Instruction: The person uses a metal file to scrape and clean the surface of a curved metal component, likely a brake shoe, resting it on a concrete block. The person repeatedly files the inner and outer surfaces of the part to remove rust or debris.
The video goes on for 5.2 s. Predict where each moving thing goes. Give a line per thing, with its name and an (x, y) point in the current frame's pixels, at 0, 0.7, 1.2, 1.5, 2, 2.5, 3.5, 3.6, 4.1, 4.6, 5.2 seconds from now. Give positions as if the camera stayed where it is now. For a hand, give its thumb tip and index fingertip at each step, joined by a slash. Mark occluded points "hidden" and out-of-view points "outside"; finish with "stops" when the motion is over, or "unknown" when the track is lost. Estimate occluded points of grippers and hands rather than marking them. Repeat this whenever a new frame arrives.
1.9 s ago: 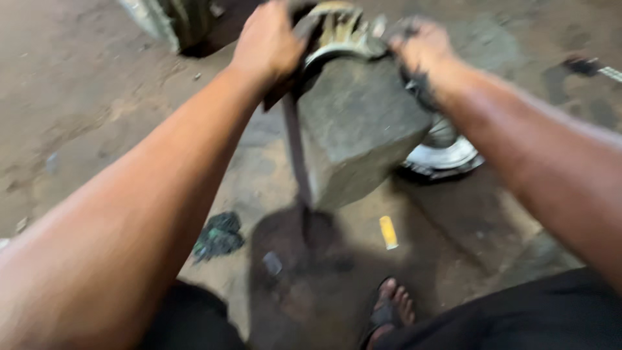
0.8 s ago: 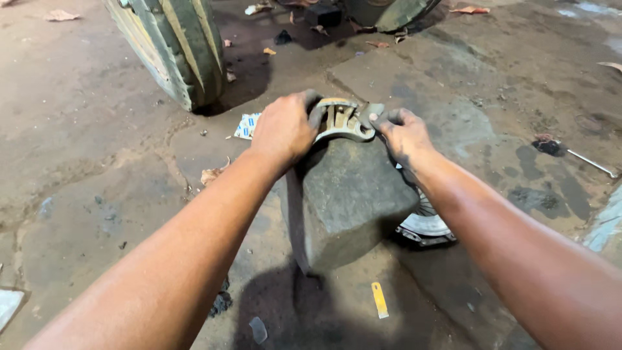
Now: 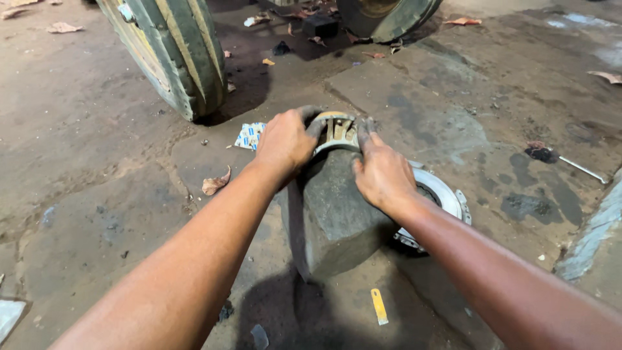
curved ribbed metal part: (332, 133) (331, 142) stops
left hand: (322, 125)/(320, 115) (332, 127)/(326, 125) (331, 129)/(323, 127) (334, 129)/(325, 126) (329, 140)/(320, 133) (332, 133)/(325, 129) stops
right hand: (358, 160)/(362, 134) (363, 168)/(359, 149) (367, 152)/(359, 142) (343, 174)/(355, 129) (364, 158)/(372, 132) (360, 162)/(356, 136) (335, 197)/(356, 143) (336, 179)/(361, 132) (365, 135)/(378, 122) (363, 155)/(355, 133) (337, 182)/(359, 128)

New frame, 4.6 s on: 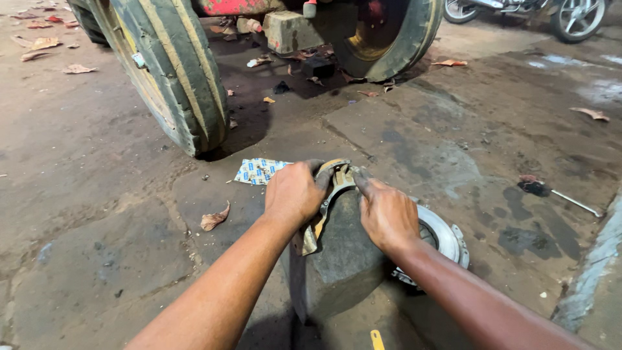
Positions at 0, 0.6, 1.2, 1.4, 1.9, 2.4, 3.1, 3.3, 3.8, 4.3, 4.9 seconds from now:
right hand: (364, 196)/(355, 175) (338, 223)/(359, 169) (343, 217)/(362, 168) (349, 210)/(363, 168) (371, 195)/(369, 176) (365, 195)/(357, 180) (363, 189)/(358, 180) (360, 199)/(355, 181) (358, 205)/(357, 172) (338, 212)/(364, 169) (343, 221)/(356, 170)

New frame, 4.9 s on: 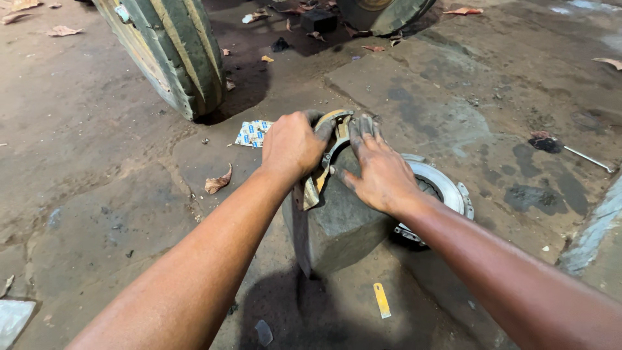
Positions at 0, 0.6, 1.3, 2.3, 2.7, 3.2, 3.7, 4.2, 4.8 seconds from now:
left hand: (333, 124)/(323, 121) (332, 122)/(322, 121) (333, 123)/(323, 117) (329, 133)/(323, 124) (327, 131)/(319, 122) (322, 130)/(326, 114) (322, 132)/(323, 120) (326, 135)/(327, 120) (323, 130)/(320, 119)
right hand: (343, 176)/(356, 123) (340, 176)/(345, 124) (361, 147)/(358, 127) (343, 167)/(358, 111) (342, 177)/(356, 122) (343, 175)/(358, 122) (338, 167)/(367, 113) (341, 170)/(366, 120) (337, 182)/(359, 133)

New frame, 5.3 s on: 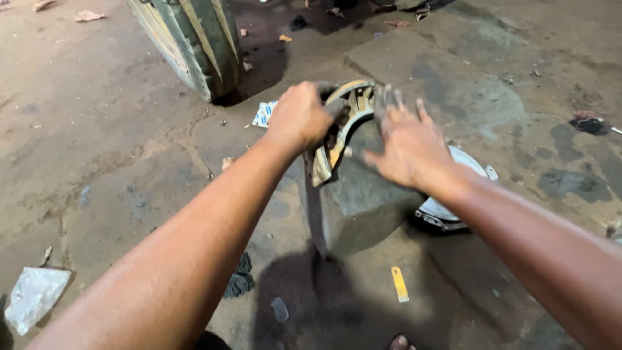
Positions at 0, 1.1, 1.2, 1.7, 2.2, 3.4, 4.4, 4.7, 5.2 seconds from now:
curved ribbed metal part: (344, 114) (345, 118) (349, 114) (349, 112) (345, 116) (354, 105) (337, 112) stops
small piece of sandpaper: hidden hidden hidden hidden hidden (374, 120) (359, 121) stops
left hand: (339, 106)/(336, 96) (344, 108)/(342, 95) (342, 113)/(339, 100) (342, 112)/(336, 104) (334, 113)/(339, 94) (356, 116)/(357, 85) (349, 117)/(340, 93) stops
right hand: (355, 154)/(382, 89) (357, 166)/(370, 103) (364, 153)/(389, 101) (369, 144)/(385, 95) (393, 126)/(384, 108) (384, 129)/(383, 121) (364, 130)/(358, 140) (359, 141)/(369, 138) (362, 129)/(368, 135)

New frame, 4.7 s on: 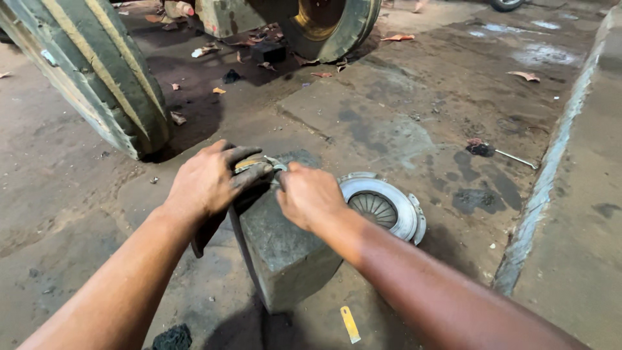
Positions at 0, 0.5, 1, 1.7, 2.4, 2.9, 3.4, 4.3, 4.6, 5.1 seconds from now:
right hand: (281, 192)/(291, 188) (282, 182)/(290, 185) (279, 181)/(289, 181) (281, 177)/(288, 184) (288, 181)/(291, 187) (274, 175)/(277, 188) (282, 178)/(280, 181) (278, 175)/(282, 187) (282, 178)/(285, 180) (281, 178)/(289, 175)

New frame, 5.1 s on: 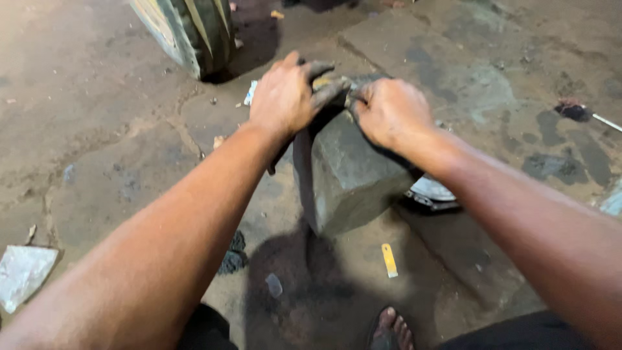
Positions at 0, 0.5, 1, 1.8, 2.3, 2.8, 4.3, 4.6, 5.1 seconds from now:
right hand: (354, 104)/(360, 103) (347, 106)/(356, 104) (357, 108)/(362, 104) (349, 109)/(356, 111) (342, 105)/(350, 107) (341, 105)/(345, 107) (347, 106)/(349, 110) (352, 106)/(356, 114) (349, 107)/(354, 107)

